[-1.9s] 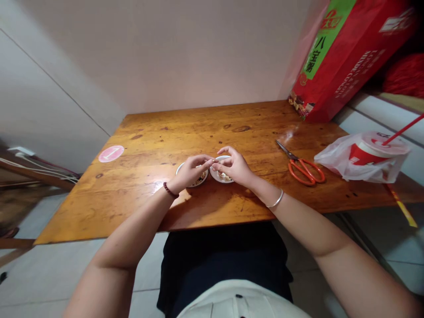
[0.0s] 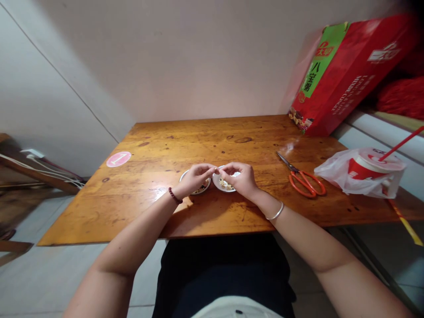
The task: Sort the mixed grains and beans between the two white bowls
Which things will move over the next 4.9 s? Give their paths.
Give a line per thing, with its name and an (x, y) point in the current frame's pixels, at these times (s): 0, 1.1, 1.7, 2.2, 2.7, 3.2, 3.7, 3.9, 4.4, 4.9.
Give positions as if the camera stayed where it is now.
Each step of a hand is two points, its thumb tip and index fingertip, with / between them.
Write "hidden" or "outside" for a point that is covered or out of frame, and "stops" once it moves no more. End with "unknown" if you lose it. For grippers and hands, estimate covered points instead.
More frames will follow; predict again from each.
left hand: (219, 170)/(220, 174) (219, 170)/(217, 174) (211, 167)/(212, 168) (198, 175)/(201, 175) (200, 177)/(200, 180) (200, 177)/(197, 182) (201, 174)/(200, 176) (201, 173)/(200, 175) (199, 174)/(199, 175) (211, 170)/(211, 171)

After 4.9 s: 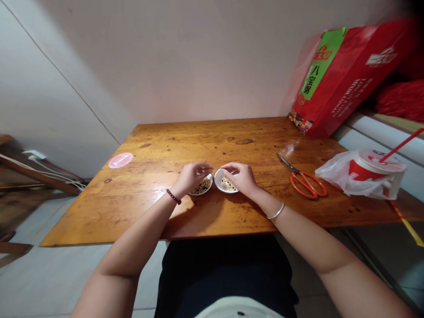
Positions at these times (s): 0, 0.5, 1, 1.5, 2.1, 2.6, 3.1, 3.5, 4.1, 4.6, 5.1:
left hand: (213, 171)/(212, 172) (219, 173)/(216, 170) (219, 173)/(216, 171) (220, 172)/(218, 172) (218, 172)/(217, 172) (202, 184)/(202, 176) (202, 183)/(201, 183) (201, 180)/(202, 181) (214, 177)/(214, 177) stops
right hand: (222, 171)/(221, 170) (221, 172)/(231, 168) (222, 172)/(230, 168) (220, 173)/(228, 170) (221, 173)/(219, 171) (226, 165)/(224, 165) (225, 166)/(224, 167) (224, 168)/(224, 169) (219, 176)/(219, 177) stops

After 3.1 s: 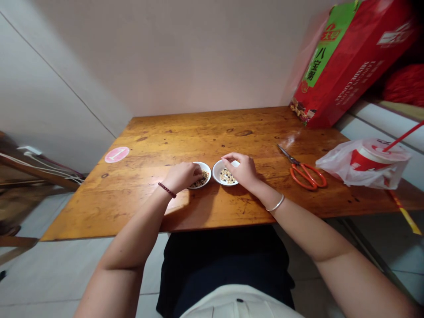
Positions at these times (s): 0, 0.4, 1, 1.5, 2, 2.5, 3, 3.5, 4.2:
left hand: (200, 176)/(199, 177) (199, 173)/(200, 174) (212, 170)/(212, 170) (212, 169)/(213, 169) (213, 170)/(214, 169) (214, 169)/(215, 166) (209, 165)/(210, 159) (207, 164)/(208, 161) (212, 158)/(207, 164)
right hand: (223, 159)/(222, 160) (222, 160)/(222, 161) (217, 169)/(217, 170) (217, 170)/(217, 171) (217, 170)/(217, 171) (216, 168)/(215, 168) (220, 164)/(216, 162) (221, 162)/(216, 161) (217, 167)/(216, 164)

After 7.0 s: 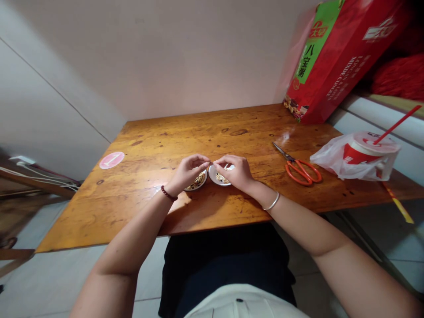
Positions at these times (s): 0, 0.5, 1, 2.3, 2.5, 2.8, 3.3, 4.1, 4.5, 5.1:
left hand: (212, 165)/(210, 162) (212, 163)/(208, 162) (213, 166)/(210, 164) (193, 179)/(196, 173) (192, 180)/(197, 174) (193, 177)/(197, 178) (195, 174)/(195, 177) (192, 174)/(201, 172) (207, 168)/(207, 164) (213, 168)/(207, 163)

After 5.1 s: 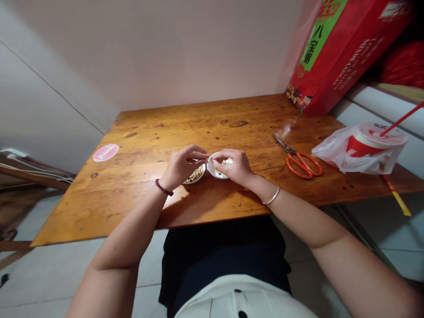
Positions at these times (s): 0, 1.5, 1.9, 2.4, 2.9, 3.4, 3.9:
left hand: (210, 162)/(205, 155) (210, 160)/(205, 154) (208, 159)/(205, 155) (209, 160)/(204, 154) (194, 162)/(192, 160) (193, 170)/(191, 171) (194, 165)/(195, 165)

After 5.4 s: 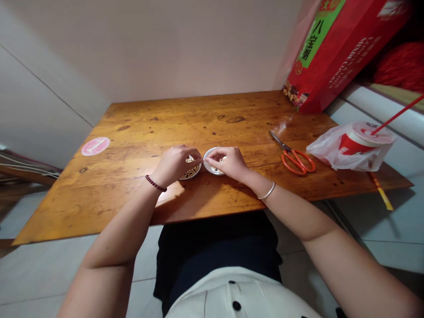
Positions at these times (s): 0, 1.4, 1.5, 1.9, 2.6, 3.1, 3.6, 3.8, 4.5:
left hand: (205, 159)/(199, 160) (200, 157)/(198, 157) (199, 157)/(198, 156) (194, 157)/(196, 156) (189, 161)/(190, 162) (187, 172)/(192, 160) (187, 170)/(193, 160) (187, 170)/(193, 160) (186, 165)/(188, 166)
right hand: (206, 160)/(207, 161) (208, 151)/(207, 144) (209, 149)/(207, 144) (210, 149)/(211, 147) (212, 153)/(210, 153) (211, 153)/(210, 152) (211, 153)/(209, 153) (211, 153)/(209, 152) (211, 151)/(210, 149)

